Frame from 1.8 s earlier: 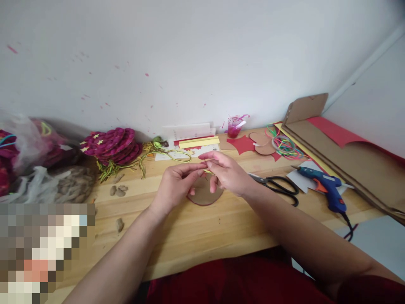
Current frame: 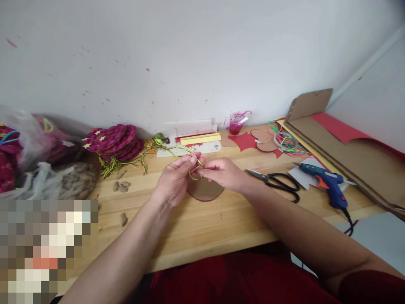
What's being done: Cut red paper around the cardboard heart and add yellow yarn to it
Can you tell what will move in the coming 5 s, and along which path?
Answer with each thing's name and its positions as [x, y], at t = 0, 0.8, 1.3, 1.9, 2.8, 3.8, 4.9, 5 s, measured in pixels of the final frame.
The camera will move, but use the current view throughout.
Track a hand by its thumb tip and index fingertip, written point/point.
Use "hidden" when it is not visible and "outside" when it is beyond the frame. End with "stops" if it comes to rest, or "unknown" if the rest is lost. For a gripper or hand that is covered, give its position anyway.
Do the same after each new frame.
short yellow and brown yarn strands: [197, 165] [197, 169] [193, 170] [192, 177] [193, 173] [203, 174] [207, 174] [207, 173]
left hand: [199, 157]/[199, 157] [197, 158]/[198, 156] [189, 154]/[192, 152] [189, 156]/[193, 153] [192, 156]/[194, 154] [212, 173]/[206, 154] [211, 168]/[208, 171] [212, 170]/[208, 171]
right hand: [195, 171]/[203, 181] [194, 182]/[200, 189] [191, 184]/[196, 188] [191, 180]/[191, 189] [189, 186]/[196, 198] [200, 165]/[202, 178] [206, 157]/[205, 162] [207, 156]/[206, 161]

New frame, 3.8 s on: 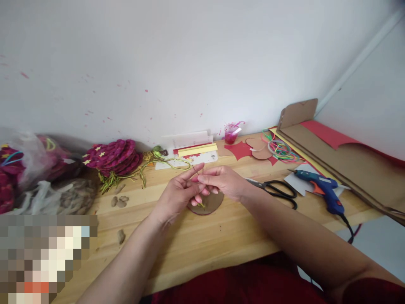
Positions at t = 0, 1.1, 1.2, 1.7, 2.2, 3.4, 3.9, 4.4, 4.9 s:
short yellow and brown yarn strands: [201, 186] [204, 186] [204, 184] [203, 181] [202, 176] stops
left hand: [209, 185]/[203, 165] [208, 179]/[205, 182] [209, 181]/[205, 182] [207, 181]/[204, 181] [204, 178]/[199, 178] [199, 179]/[200, 178] [200, 178]/[202, 179] [200, 177]/[199, 178] [203, 177]/[199, 176]
right hand: [197, 177]/[200, 190] [202, 169]/[202, 173] [203, 168]/[203, 173] [204, 164]/[202, 168] [204, 163]/[201, 168] [198, 172]/[195, 177] [198, 174]/[194, 170] [202, 176]/[202, 179] [202, 174]/[207, 180]

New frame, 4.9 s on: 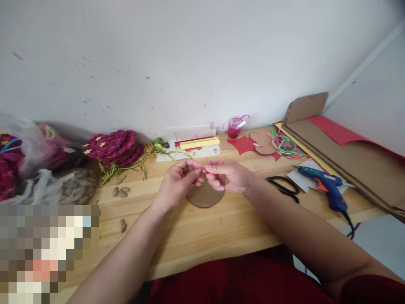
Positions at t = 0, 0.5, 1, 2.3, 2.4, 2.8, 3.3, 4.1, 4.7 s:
short yellow and brown yarn strands: [203, 171] [201, 170] [191, 173] [197, 184] [197, 179] [204, 169] [197, 168] [204, 168] [205, 169]
left hand: [206, 170]/[201, 169] [202, 166]/[198, 168] [176, 154]/[176, 161] [199, 162]/[196, 167] [200, 162]/[200, 168] [209, 174]/[204, 174] [199, 164]/[195, 164] [200, 172]/[202, 172] [200, 173]/[206, 164]
right hand: [204, 167]/[209, 173] [202, 165]/[205, 172] [200, 169]/[206, 175] [196, 173]/[200, 178] [201, 165]/[203, 171] [209, 153]/[205, 158] [201, 161]/[203, 176] [200, 162]/[204, 167] [201, 170]/[201, 173]

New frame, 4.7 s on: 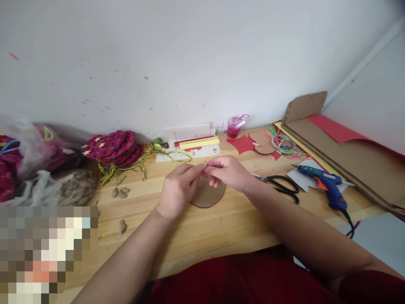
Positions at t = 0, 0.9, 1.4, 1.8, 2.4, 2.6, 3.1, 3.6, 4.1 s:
short yellow and brown yarn strands: [204, 169] [204, 172] [204, 170] [203, 170] [202, 169] [200, 170] [198, 172] [188, 177] [189, 175]
left hand: [200, 173]/[205, 164] [204, 174]/[202, 176] [204, 172]/[199, 170] [204, 171]/[199, 171] [201, 171]/[203, 170] [198, 166]/[197, 167] [201, 165]/[196, 168] [181, 153]/[177, 161] [182, 155]/[177, 162]
right hand: [200, 170]/[200, 173] [203, 171]/[207, 175] [203, 166]/[207, 170] [203, 165]/[207, 171] [202, 164]/[208, 170] [202, 164]/[207, 170] [201, 165]/[207, 170] [201, 184]/[202, 187] [200, 171]/[204, 175]

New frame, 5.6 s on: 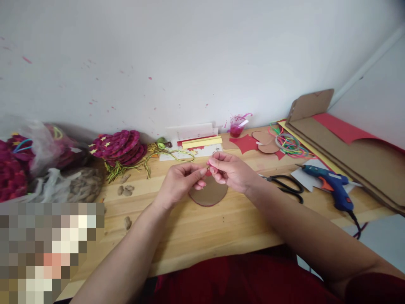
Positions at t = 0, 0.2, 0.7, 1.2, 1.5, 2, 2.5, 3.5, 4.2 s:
short yellow and brown yarn strands: [208, 168] [210, 168] [201, 165] [208, 168] [209, 167] [216, 161] [211, 167] [212, 165] [209, 167]
left hand: [210, 170]/[208, 173] [212, 175]/[210, 178] [205, 164]/[203, 165] [208, 170]/[212, 173] [207, 170]/[209, 181] [197, 163]/[198, 160] [211, 170]/[210, 170] [211, 170]/[205, 172] [212, 169]/[210, 172]
right hand: [208, 159]/[215, 165] [211, 156]/[215, 161] [202, 163]/[201, 171] [208, 157]/[210, 165] [213, 153]/[214, 160] [232, 137]/[230, 145] [213, 154]/[214, 162] [228, 140]/[229, 148] [210, 156]/[213, 164]

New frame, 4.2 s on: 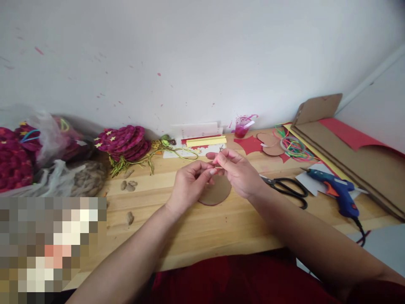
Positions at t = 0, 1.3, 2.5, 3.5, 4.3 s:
short yellow and brown yarn strands: [215, 166] [211, 172] [221, 168] [216, 167] [204, 170]
left hand: [218, 168]/[215, 171] [216, 170]/[212, 153] [219, 170]/[217, 170] [214, 168]/[214, 172] [204, 157]/[203, 159]
right hand: [217, 154]/[218, 164] [219, 154]/[220, 163] [223, 150]/[223, 156] [226, 145]/[226, 151] [203, 172]/[202, 177]

